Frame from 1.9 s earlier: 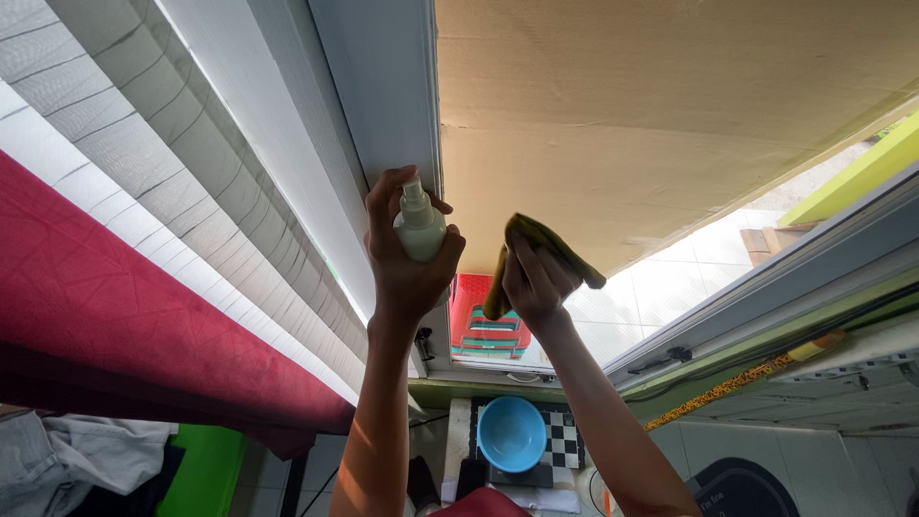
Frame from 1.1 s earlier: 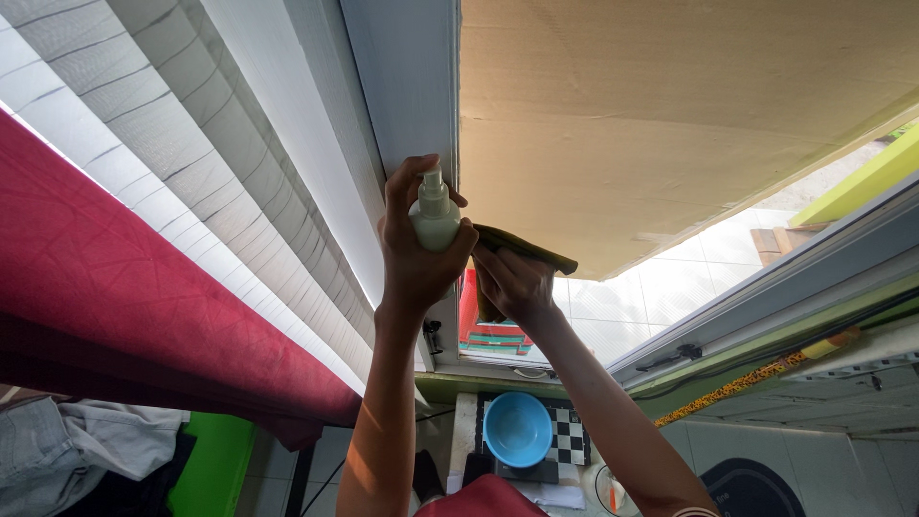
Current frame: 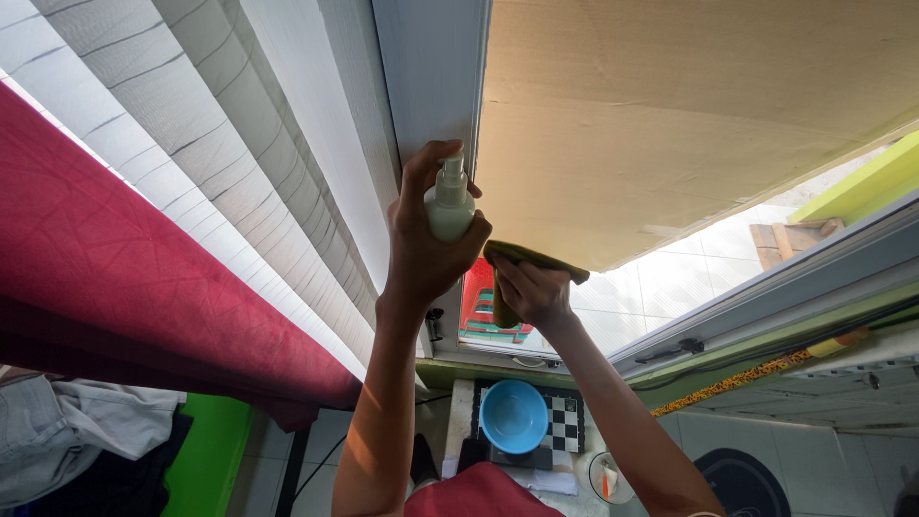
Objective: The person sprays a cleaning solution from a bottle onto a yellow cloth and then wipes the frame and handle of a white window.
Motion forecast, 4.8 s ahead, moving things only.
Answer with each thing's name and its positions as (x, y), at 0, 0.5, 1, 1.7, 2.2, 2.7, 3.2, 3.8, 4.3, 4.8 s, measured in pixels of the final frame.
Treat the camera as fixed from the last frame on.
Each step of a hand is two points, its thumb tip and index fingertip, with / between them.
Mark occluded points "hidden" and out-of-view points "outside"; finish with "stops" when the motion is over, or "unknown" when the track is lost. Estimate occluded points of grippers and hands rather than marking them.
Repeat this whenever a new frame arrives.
white spray bottle: (449, 208) (456, 209) (458, 204) (469, 223) (499, 298) (538, 363) (586, 433) (639, 506) outside outside
yellow cloth: (524, 266) (517, 261) (502, 278) (484, 307) (519, 325) (562, 397) (595, 482) outside outside outside
left hand: (474, 213)/(453, 144) (483, 214)/(461, 143) (485, 212)/(462, 138) (497, 226)/(474, 164) (523, 309)/(514, 254) (551, 382)/(558, 322) (596, 458)/(622, 416) outside/(673, 507) outside outside
right hand: (500, 263)/(493, 251) (485, 253)/(483, 249) (486, 263)/(485, 250) (493, 261)/(491, 242) (532, 297)/(537, 281) (578, 372)/(586, 359) (609, 452)/(613, 439) outside outside outside

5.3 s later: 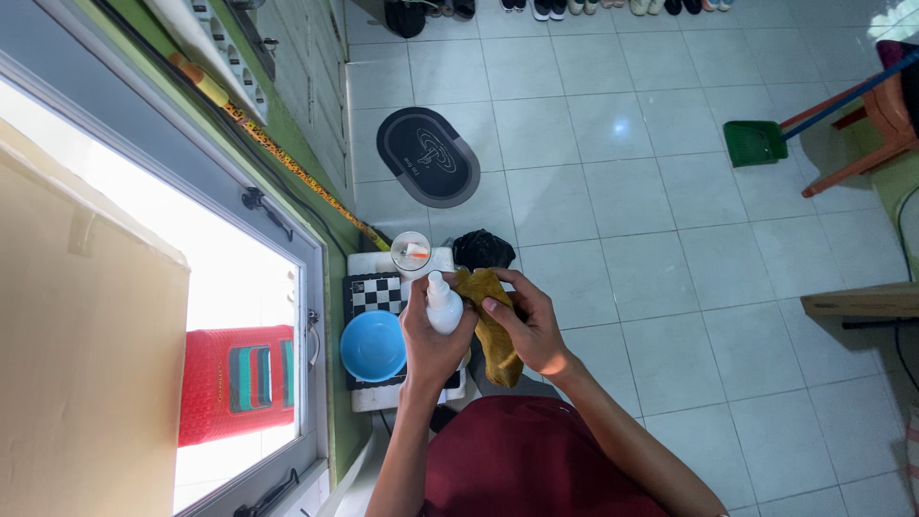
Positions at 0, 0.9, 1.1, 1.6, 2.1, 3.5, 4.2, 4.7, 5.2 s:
white spray bottle: (444, 307) (416, 308) (428, 282) (475, 235) (516, 259) (462, 381) (446, 368) (464, 345) (486, 315)
yellow cloth: (491, 325) (450, 331) (458, 309) (497, 231) (514, 235) (437, 302) (428, 280) (453, 240) (489, 199)
left hand: (471, 303)/(449, 277) (440, 299)/(413, 274) (451, 272)/(425, 250) (497, 223)/(471, 209) (527, 238)/(507, 239) (468, 358)/(444, 371) (449, 346)/(429, 355) (463, 321)/(448, 334) (483, 291)/(471, 304)
right hand: (487, 301)/(482, 275) (467, 304)/(440, 281) (470, 275)/(449, 255) (505, 234)/(488, 223) (525, 226)/(511, 224) (455, 254)/(437, 255) (453, 229)/(434, 233) (480, 183)/(461, 190) (513, 153)/(493, 156)

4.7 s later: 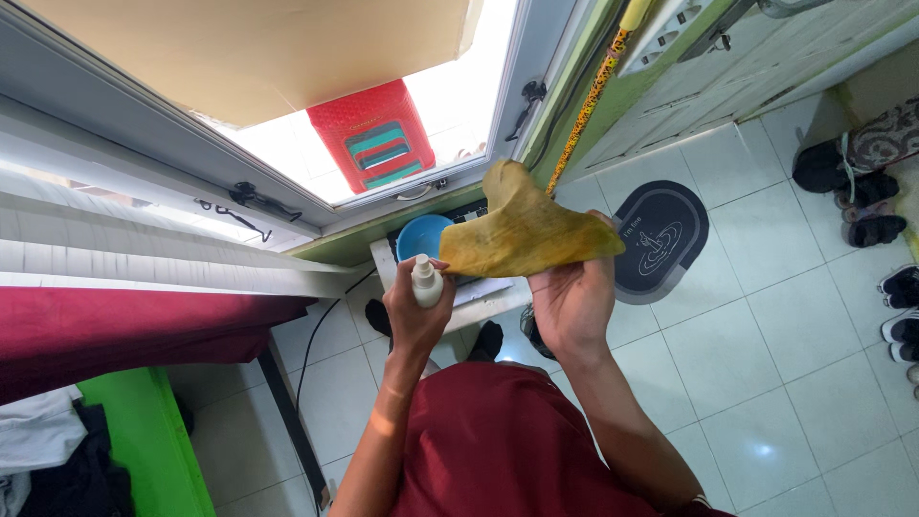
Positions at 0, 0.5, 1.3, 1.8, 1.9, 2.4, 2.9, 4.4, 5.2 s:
white spray bottle: (427, 284) (463, 297) (474, 282) (434, 273) (428, 275) (410, 285) (405, 299) (435, 370) (443, 334)
yellow cloth: (526, 231) (581, 255) (596, 221) (555, 227) (550, 226) (541, 236) (529, 270) (451, 335) (489, 303)
left hand: (449, 276)/(432, 264) (487, 287)/(469, 277) (497, 275)/(480, 265) (457, 263)/(440, 254) (452, 262)/(433, 257) (436, 269)/(413, 265) (429, 285)/(414, 288) (458, 354)/(443, 322) (463, 321)/(446, 307)
right hand: (594, 232)/(579, 216) (641, 258)/(629, 239) (657, 229)/(654, 208) (637, 214)/(635, 201) (630, 219)/(630, 204) (623, 211)/(627, 205) (590, 238)/(575, 250) (477, 346)/(464, 321) (515, 278)/(503, 282)

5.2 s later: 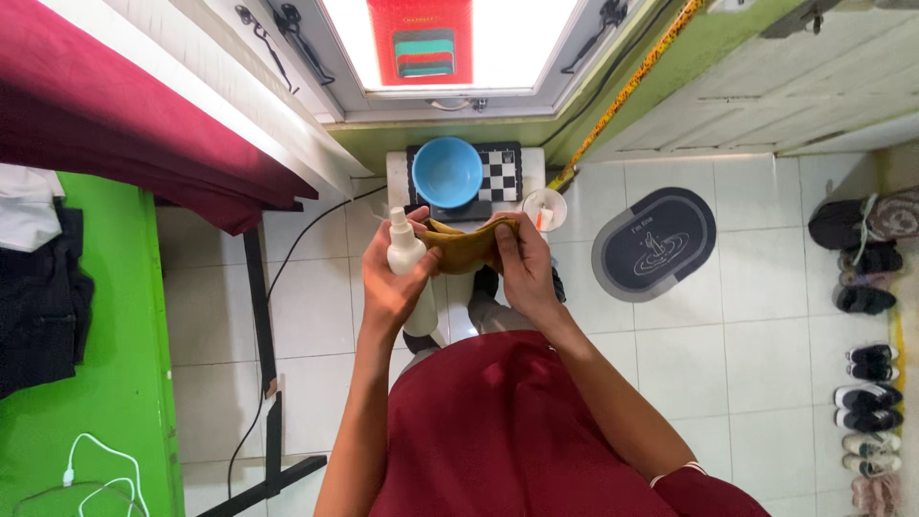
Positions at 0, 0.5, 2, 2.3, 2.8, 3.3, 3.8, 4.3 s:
white spray bottle: (409, 261) (410, 215) outside outside outside outside outside outside
yellow cloth: (467, 244) (490, 181) outside outside outside (508, 21) (529, 11) outside
left hand: (434, 254)/(421, 235) (440, 195)/(414, 189) outside outside outside outside outside outside
right hand: (502, 227)/(488, 227) (539, 147)/(524, 149) outside outside outside (536, 18)/(534, 6) (558, 8)/(550, 1) outside

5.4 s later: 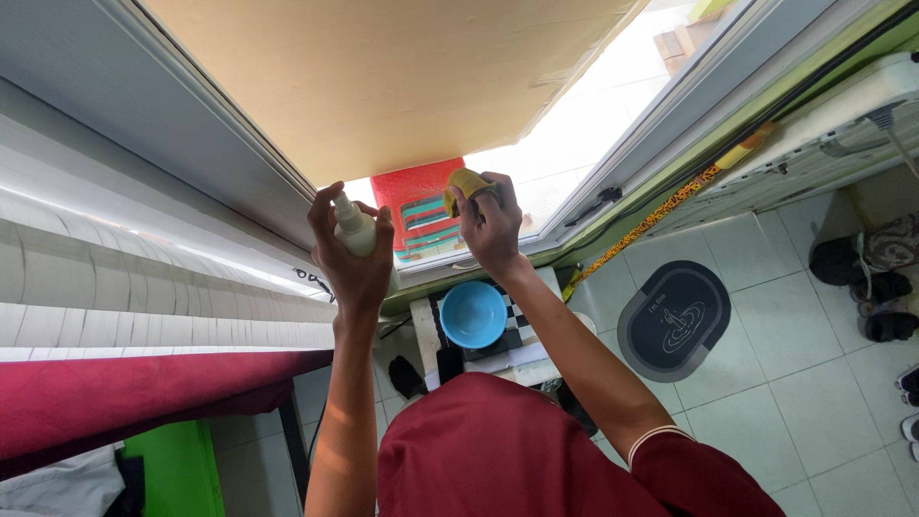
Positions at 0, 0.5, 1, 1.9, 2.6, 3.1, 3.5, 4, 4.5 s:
white spray bottle: (356, 231) (357, 232) (355, 229) (378, 217) (397, 204) (406, 200) (406, 202) (407, 196) (413, 199)
yellow cloth: (468, 190) (442, 217) (428, 193) (448, 184) (496, 181) (458, 203) (488, 188) (540, 169) (491, 155)
left hand: (386, 212)/(339, 184) (386, 212)/(342, 185) (386, 212)/(339, 184) (410, 200)/(365, 169) (426, 193)/(388, 157) (436, 185)/(398, 150) (436, 187)/(398, 150) (436, 184)/(401, 147) (444, 184)/(406, 151)
right hand: (454, 191)/(464, 186) (431, 225)/(444, 228) (421, 201)/(425, 197) (439, 187)/(445, 184) (485, 177)/(495, 181) (436, 213)/(438, 210) (473, 188)/(480, 186) (536, 157)/(540, 159) (483, 146)/(493, 146)

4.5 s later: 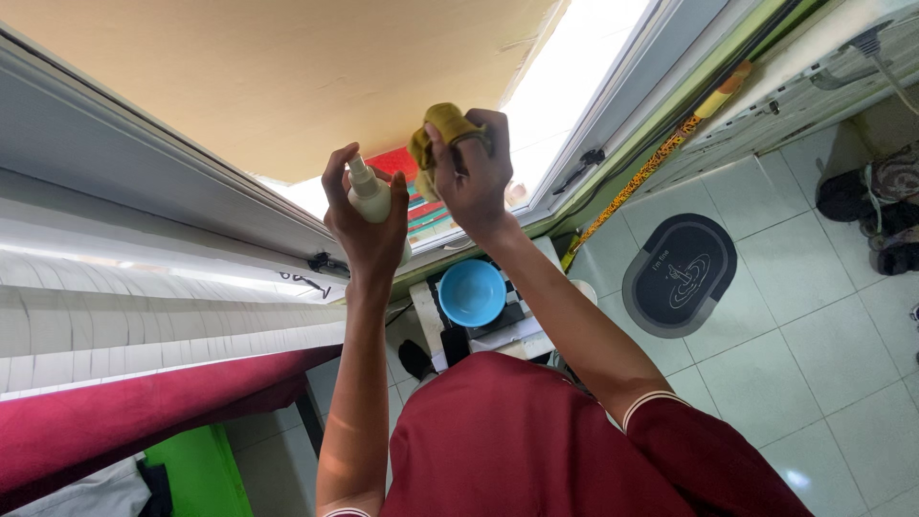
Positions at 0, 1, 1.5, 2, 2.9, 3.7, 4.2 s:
white spray bottle: (369, 195) (364, 193) (392, 182) (429, 160) (436, 158) (434, 158) (450, 158)
yellow cloth: (444, 139) (486, 140) (527, 141) (506, 147) (494, 108) (584, 99) (564, 121)
left hand: (401, 175)/(352, 147) (393, 169)/(341, 140) (420, 165)/(376, 128) (459, 146)/(422, 100) (470, 136)/(427, 98) (466, 145)/(427, 98) (480, 148)/(446, 101)
right hand: (434, 131)/(444, 130) (482, 120)/(491, 124) (527, 118)/(532, 124) (495, 147)/(503, 142) (482, 113)/(489, 102) (579, 76)/(584, 83) (560, 105)/(562, 106)

